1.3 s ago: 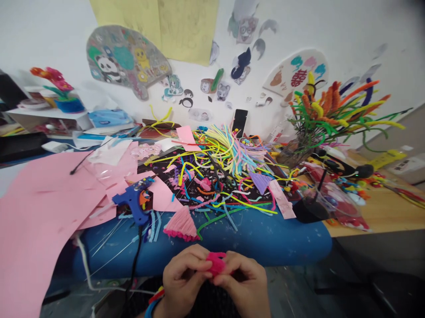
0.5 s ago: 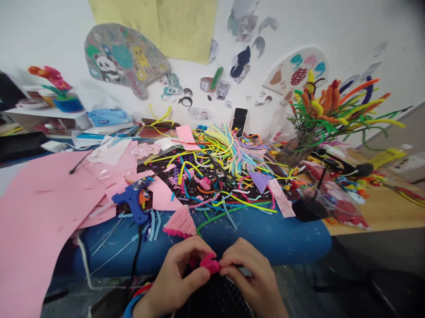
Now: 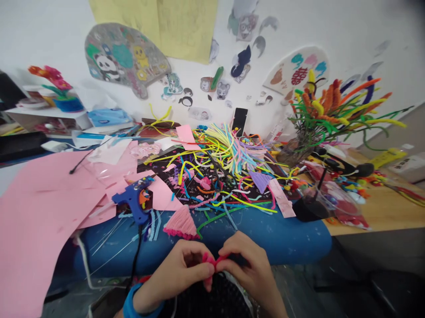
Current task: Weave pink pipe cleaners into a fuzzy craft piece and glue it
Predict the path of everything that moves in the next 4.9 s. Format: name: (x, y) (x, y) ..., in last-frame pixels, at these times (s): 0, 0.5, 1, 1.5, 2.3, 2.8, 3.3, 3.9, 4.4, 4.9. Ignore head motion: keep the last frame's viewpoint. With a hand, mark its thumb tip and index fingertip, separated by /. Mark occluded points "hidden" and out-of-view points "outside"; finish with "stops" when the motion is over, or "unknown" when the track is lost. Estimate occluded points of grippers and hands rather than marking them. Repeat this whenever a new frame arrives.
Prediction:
small hot pink pipe cleaner piece: (209, 263) (208, 258) (209, 255) (201, 243) (203, 265) (198, 268) (207, 249) (203, 251) (207, 268) (211, 258)
left hand: (220, 268)/(213, 276) (214, 255)/(213, 267) (213, 253)/(215, 263) (205, 243)/(207, 252) (201, 249)/(207, 253) (200, 248)/(202, 265) (211, 252)/(213, 250) (212, 249)/(206, 260) (218, 274)/(207, 280) (218, 271)/(212, 262)
right hand: (215, 259)/(221, 260) (221, 256)/(218, 256) (220, 253)/(217, 252) (214, 259)/(204, 244) (212, 263)/(206, 264) (207, 271)/(202, 268) (216, 260)/(211, 256) (214, 267)/(211, 267) (211, 279)/(214, 278) (218, 264)/(216, 268)

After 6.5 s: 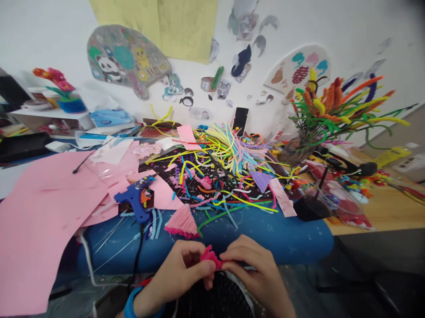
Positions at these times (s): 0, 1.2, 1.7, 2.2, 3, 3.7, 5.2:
small hot pink pipe cleaner piece: (211, 257) (213, 266) (209, 253) (204, 245) (204, 249) (202, 242) (207, 258)
left hand: (220, 262)/(211, 276) (223, 268)/(219, 277) (215, 248)/(215, 256) (209, 243)/(209, 249) (213, 253)/(211, 261) (209, 244)/(206, 258) (216, 270)/(207, 273)
right hand: (221, 265)/(220, 264) (219, 261)/(221, 257) (222, 253)/(218, 254) (216, 256)/(207, 248) (216, 261)/(210, 256) (215, 259)/(210, 254) (216, 264)/(218, 267)

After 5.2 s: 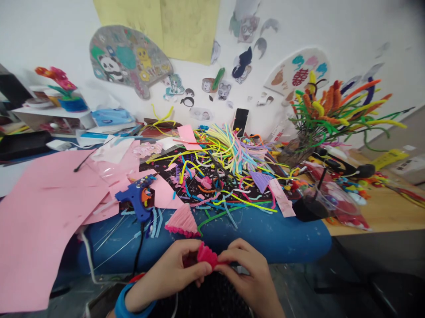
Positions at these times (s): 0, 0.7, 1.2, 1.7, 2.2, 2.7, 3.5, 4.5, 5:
small hot pink pipe cleaner piece: (207, 256) (214, 252) (215, 288) (210, 276) (201, 261) (198, 255) (199, 254) (210, 258) (206, 256)
left hand: (215, 268)/(207, 271) (212, 258)/(213, 265) (217, 290)/(214, 281) (220, 286)/(209, 286) (214, 265)/(205, 273) (208, 254)/(201, 268) (208, 257)/(209, 262) (207, 257)/(214, 262) (210, 253)/(214, 254)
right hand: (216, 262)/(218, 265) (224, 257)/(217, 263) (230, 291)/(216, 291) (223, 271)/(212, 268) (218, 258)/(215, 263) (214, 265)/(205, 257) (213, 260)/(209, 268) (210, 262)/(209, 256) (211, 258)/(211, 262)

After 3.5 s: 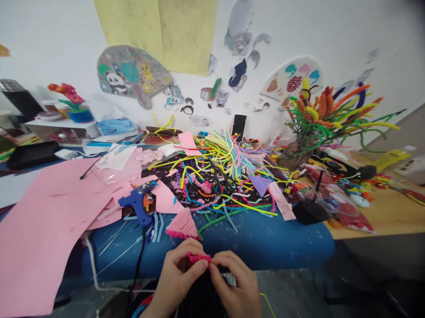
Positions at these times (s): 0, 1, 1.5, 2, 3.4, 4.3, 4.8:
small hot pink pipe cleaner piece: (199, 258) (211, 261) (207, 260) (213, 251) (217, 249) (210, 250) (207, 251)
left hand: (208, 260)/(209, 265) (207, 260)/(214, 265) (211, 257)/(215, 258) (214, 258)/(213, 250) (213, 264)/(211, 257) (208, 252)/(214, 253) (209, 252)/(209, 257)
right hand: (213, 264)/(209, 271) (210, 266)/(209, 260) (211, 261)/(212, 266) (216, 256)/(215, 250) (219, 256)/(216, 255) (214, 251)/(212, 238) (211, 254)/(207, 252)

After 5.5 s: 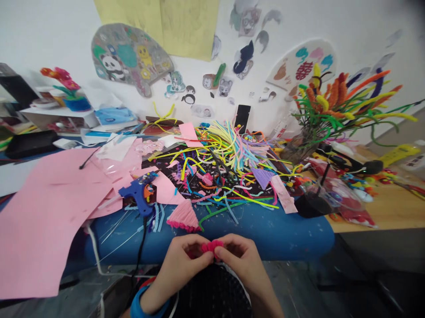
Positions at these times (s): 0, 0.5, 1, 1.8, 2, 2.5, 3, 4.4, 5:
small hot pink pipe cleaner piece: (212, 246) (216, 246) (218, 250) (218, 246) (216, 245) (215, 249) (218, 247) (216, 252) (220, 241)
left hand: (215, 254)/(214, 253) (220, 250)/(217, 250) (219, 251)/(217, 255) (217, 253)/(211, 226) (213, 247)/(210, 238) (211, 246)/(213, 249) (212, 246)/(213, 241) (211, 251)/(199, 246) (202, 245)/(201, 237)
right hand: (214, 248)/(213, 248) (217, 247)/(214, 247) (218, 249)/(214, 250) (218, 247)/(218, 245) (218, 246)/(219, 243) (214, 249)/(211, 247) (216, 250)/(215, 245) (213, 254)/(213, 251) (218, 243)/(218, 240)

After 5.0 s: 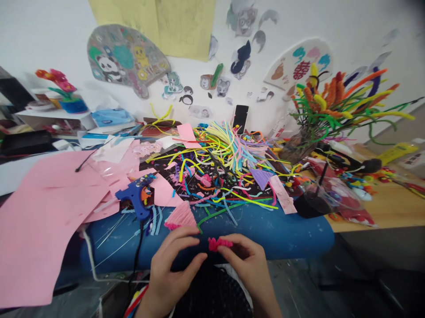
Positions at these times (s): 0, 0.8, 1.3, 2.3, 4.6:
small hot pink pipe cleaner piece: (218, 244) (214, 235) (208, 252) (195, 248) (185, 250)
light pink woven triangular piece: (181, 216) (195, 232) (191, 233) (189, 229) (188, 227)
left hand: (200, 249)/(199, 240) (191, 259)/(198, 231) (186, 262)/(195, 234) (186, 266)/(194, 233) (174, 255)/(181, 215)
right hand: (217, 246)/(217, 243) (212, 236)/(210, 242) (207, 250)/(203, 255) (201, 243)/(197, 225) (193, 262)/(188, 266)

